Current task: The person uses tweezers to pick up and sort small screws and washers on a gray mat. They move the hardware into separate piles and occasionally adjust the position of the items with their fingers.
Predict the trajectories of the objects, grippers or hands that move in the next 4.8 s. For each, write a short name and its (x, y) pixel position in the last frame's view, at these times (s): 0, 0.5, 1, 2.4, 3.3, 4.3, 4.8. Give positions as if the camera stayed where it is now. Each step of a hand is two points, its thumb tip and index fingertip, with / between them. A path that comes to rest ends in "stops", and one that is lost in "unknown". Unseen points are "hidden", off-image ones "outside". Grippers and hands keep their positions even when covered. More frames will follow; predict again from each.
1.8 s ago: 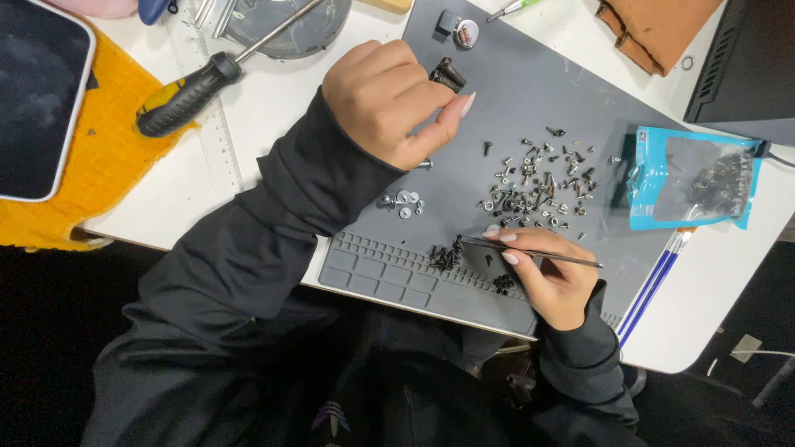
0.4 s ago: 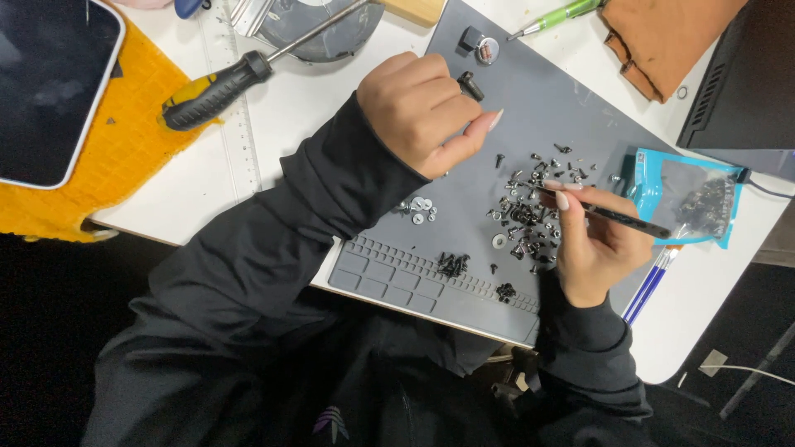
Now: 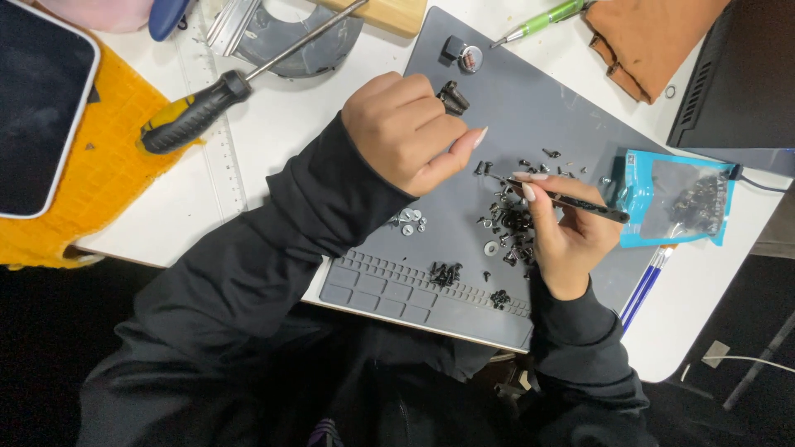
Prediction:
black metal tweezers: (562, 199) (609, 196) (626, 185) hidden (661, 341) (637, 239) (613, 243)
left hand: (476, 123)/(434, 144) (478, 125)/(439, 148) (478, 120)/(447, 141) (449, 104)/(436, 132) (460, 115)/(442, 142) (473, 119)/(457, 140) (473, 124)/(460, 140)
right hand: (529, 184)/(539, 185) (577, 181)/(587, 182) (595, 174)/(599, 174) unknown

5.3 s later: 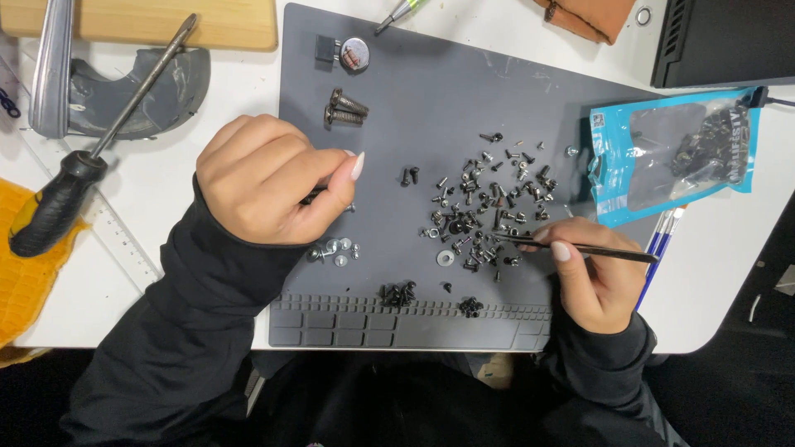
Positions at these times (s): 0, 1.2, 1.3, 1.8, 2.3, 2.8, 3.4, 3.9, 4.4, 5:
black metal tweezers: (575, 248) (562, 255) (555, 254) (549, 261) (546, 265) (556, 266) (543, 265) (529, 269) (542, 271) (478, 294)
left hand: (344, 147)/(335, 171) (347, 147)/(333, 170) (346, 147)/(332, 171) (346, 147)/(333, 171) (346, 148)/(330, 172) (346, 146)/(329, 169) (345, 148)/(328, 168) (342, 147)/(321, 174) stops
right hand: (560, 242)/(547, 238) (552, 251)/(538, 241) (542, 250)/(526, 241) (534, 259)/(518, 251) (529, 261)/(514, 251) (534, 263)/(520, 257) (524, 265)/(507, 253) (517, 270)/(502, 259) (526, 268)/(515, 263) (459, 299)/(447, 288)

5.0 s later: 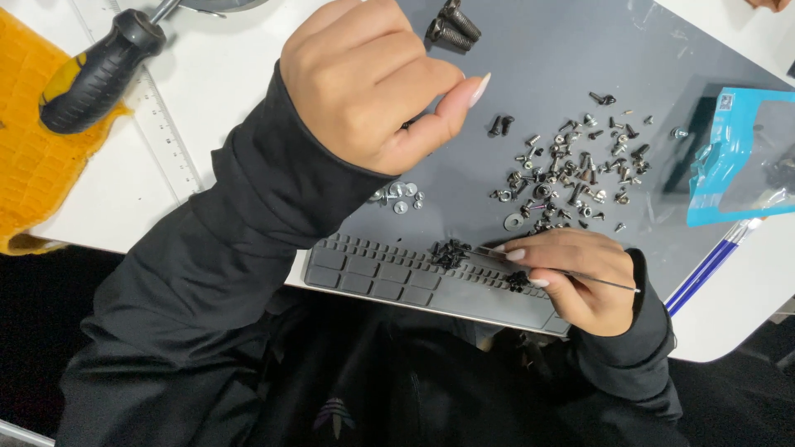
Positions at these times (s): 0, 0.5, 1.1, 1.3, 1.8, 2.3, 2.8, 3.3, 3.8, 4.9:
black metal tweezers: (556, 269) (611, 272) (592, 284) (586, 283) (606, 279) (761, 331) (736, 353) (639, 333) (637, 334) (614, 316)
small black screw: (501, 256) (501, 256) (501, 256) (501, 257) (506, 253) (544, 274) (544, 274) (544, 274) (566, 277) (554, 261)
left hand: (473, 65)/(429, 95) (472, 64)/(428, 94) (471, 65)/(430, 92) (471, 67)/(430, 93) (470, 67)/(431, 93) (441, 60)/(407, 101) (448, 63)/(414, 103) (468, 65)/(431, 103) (468, 69)/(427, 108) (463, 70)/(423, 104)
right hand: (534, 271)/(519, 257) (593, 266)/(583, 262) (568, 273)/(567, 272) (562, 271)/(562, 274) (590, 268)/(589, 271) outside (736, 338)/(710, 326) (646, 309)/(628, 317) (649, 313)/(625, 324) (621, 323)/(619, 309)

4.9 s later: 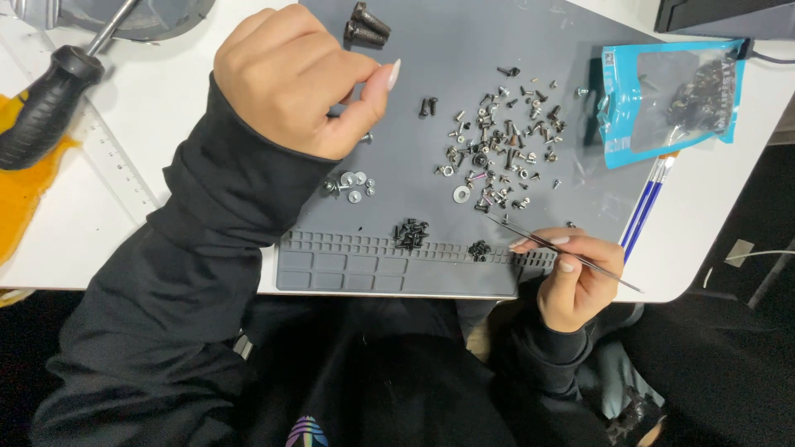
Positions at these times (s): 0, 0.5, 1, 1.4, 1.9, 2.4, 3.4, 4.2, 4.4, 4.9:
black metal tweezers: (564, 253) (555, 258) (503, 245) (542, 237) (490, 218) (489, 224) (523, 152) (496, 133) (511, 135) (504, 193)
black screw: (424, 108) (424, 108) (424, 108) (424, 108) (424, 108) (424, 108) (424, 108) (424, 108) (426, 123) (422, 202)
short black wide-head screw: (481, 207) (474, 222) (416, 223) (403, 197) (403, 197) (404, 214) (416, 211) stops
left hand: (379, 54)/(352, 89) (386, 57)/(356, 88) (387, 55)/(351, 91) (390, 57)/(349, 95) (391, 59)/(359, 95) (389, 59)/(359, 91) (394, 67)/(370, 94) (394, 65)/(356, 102) stops
right hand: (570, 256)/(567, 247) (549, 251)/(550, 249) (498, 242)/(496, 240) (543, 234)/(541, 233) (505, 226)/(492, 211) (504, 228)/(485, 219) (529, 148)/(535, 151) (496, 120)/(500, 132) (520, 121)/(521, 137) (507, 174)/(510, 192)

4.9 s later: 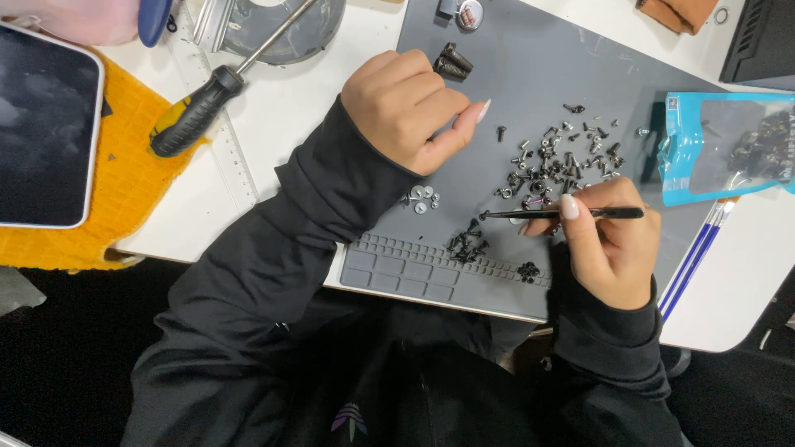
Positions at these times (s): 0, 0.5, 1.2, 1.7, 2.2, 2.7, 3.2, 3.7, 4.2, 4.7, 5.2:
black metal tweezers: (564, 214) (552, 222) (532, 223) (554, 204) (585, 177) (527, 257) (517, 252) (596, 194) (646, 189) outside (717, 225)
black screw: (483, 216) (461, 212) (459, 213) (476, 181) (491, 132) (491, 132) (491, 132) (491, 132) (491, 132) hidden hidden
black screw: hidden hidden hidden hidden hidden hidden (465, 238) (510, 169) (506, 177) hidden hidden
left hand: (477, 93)/(438, 123) (476, 94)/(440, 120) (475, 93)/(437, 120) (476, 90)/(437, 119) (475, 91)/(437, 118) (473, 90)/(434, 116) (471, 90)/(433, 117) (476, 104)/(461, 113) (474, 115)/(458, 122) (484, 177)/(507, 133) (494, 142)/(493, 136)
right hand: (569, 196)/(570, 214) (552, 204)/(555, 225) (536, 216)/(537, 223) (561, 197)/(560, 205) (600, 178)/(597, 179) (522, 245)/(530, 245) (511, 242)/(520, 243) (625, 175)/(568, 194) (679, 180)/(644, 182) outside (758, 222)/(728, 222)

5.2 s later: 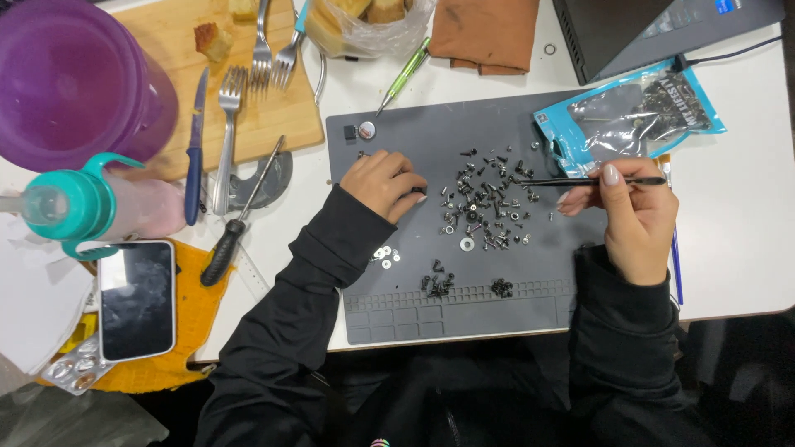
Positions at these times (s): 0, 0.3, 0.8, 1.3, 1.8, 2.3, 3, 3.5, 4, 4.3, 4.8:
black metal tweezers: (591, 183) (610, 176) (624, 269) (612, 273) (592, 228) (556, 210) (551, 217) (675, 254) (665, 249) (620, 220) (553, 192)
long thin dark screw: hidden hidden hidden hidden hidden hidden (502, 199) (600, 224) (582, 233) (582, 233) hidden
left hand: (422, 191)/(419, 188) (423, 192)/(417, 179) (479, 270)/(460, 260) (479, 228)/(461, 235) (429, 197)/(421, 208) (440, 219)/(393, 246) (432, 207)/(388, 233) (429, 211)/(386, 240) stops
right hand: (612, 169)/(602, 177) (634, 178)/(634, 177) (632, 264)/(629, 264) (595, 266)/(591, 262) (581, 229)/(579, 223) (542, 205)/(547, 201) (540, 210)/(550, 210) (667, 235)/(677, 247) (656, 230)/(664, 243) (605, 209)/(619, 210) (546, 189)/(554, 185)

